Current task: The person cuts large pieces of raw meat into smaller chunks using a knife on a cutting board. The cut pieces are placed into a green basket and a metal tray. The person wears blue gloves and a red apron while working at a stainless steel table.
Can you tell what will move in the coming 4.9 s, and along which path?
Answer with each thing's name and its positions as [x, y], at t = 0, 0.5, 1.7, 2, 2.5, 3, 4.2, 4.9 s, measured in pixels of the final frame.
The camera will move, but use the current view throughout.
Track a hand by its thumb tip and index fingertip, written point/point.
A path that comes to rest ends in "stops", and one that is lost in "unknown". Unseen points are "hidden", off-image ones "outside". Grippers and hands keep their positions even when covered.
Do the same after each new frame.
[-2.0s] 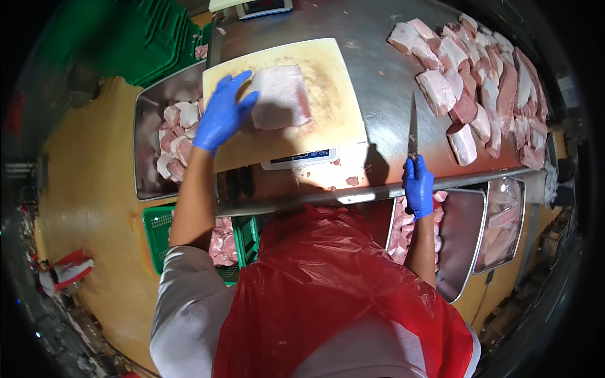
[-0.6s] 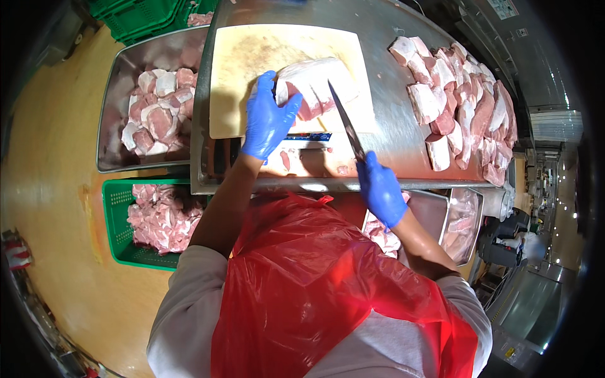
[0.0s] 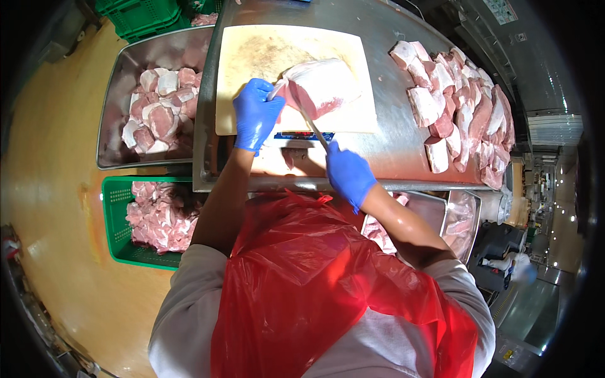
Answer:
long knife with black handle: [319, 135] [295, 83] [359, 79] [335, 95] [339, 148] [299, 94] [383, 118] [303, 116]
left hand: [276, 97]/[271, 94] [264, 98]/[260, 93] [295, 75]/[295, 67] [292, 111]/[288, 95] [271, 107]/[268, 105] [289, 103]/[286, 103] [320, 97]/[345, 66] [252, 109]/[249, 104]
right hand: [329, 159]/[334, 149] [292, 109]/[297, 101] [359, 75]/[353, 83] [338, 107]/[340, 108] [355, 166]/[359, 160] [313, 121]/[317, 112] [377, 135]/[377, 139] [319, 137]/[322, 131]

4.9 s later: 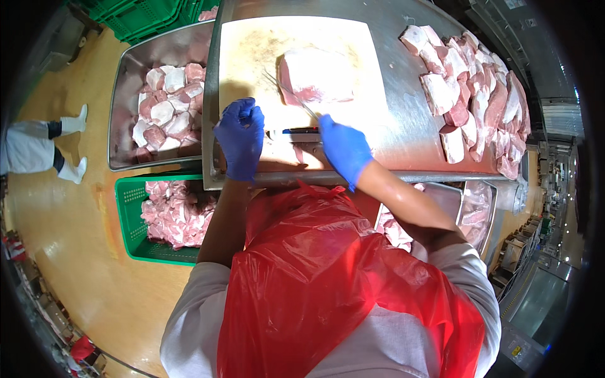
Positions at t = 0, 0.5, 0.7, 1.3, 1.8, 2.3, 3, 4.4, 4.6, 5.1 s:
long knife with black handle: [310, 112] [347, 112] [349, 114] [371, 83] [348, 92] [353, 106] [366, 96] [325, 37] [423, 82] [423, 229]
thin strip of pork: hidden hidden hidden hidden hidden [298, 102] [267, 122] hidden hidden hidden
left hand: [256, 108]/[252, 103] [298, 114]/[295, 104] [256, 135]/[250, 131] [301, 82]/[291, 58] [287, 82]/[284, 70] [285, 108]/[285, 109] [197, 163]/[194, 154] [207, 165]/[203, 149] [270, 125]/[273, 110] [426, 105]/[441, 97]
right hand: [327, 133]/[330, 126] [356, 139]/[364, 134] [360, 136]/[367, 129] [368, 80]/[358, 85] [349, 105]/[350, 105] [363, 115]/[357, 105] [372, 112]/[374, 111] [325, 25]/[319, 32] [419, 97]/[422, 99] [418, 233]/[414, 236]

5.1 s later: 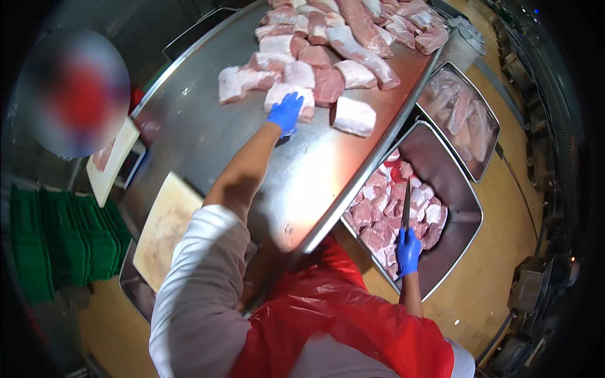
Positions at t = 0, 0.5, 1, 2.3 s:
long knife with black handle: [406, 219] [410, 194] [359, 152] [219, 221]
pork loin block with white fat cap: [289, 101] [293, 123] [185, 209] [186, 256]
left hand: [296, 123]/[299, 98] [294, 133]/[279, 115] [202, 222]/[173, 209] [185, 272]/[183, 271]
right hand: [402, 230]/[403, 234] [407, 204]/[405, 208] [357, 165]/[356, 171] [217, 230]/[225, 232]

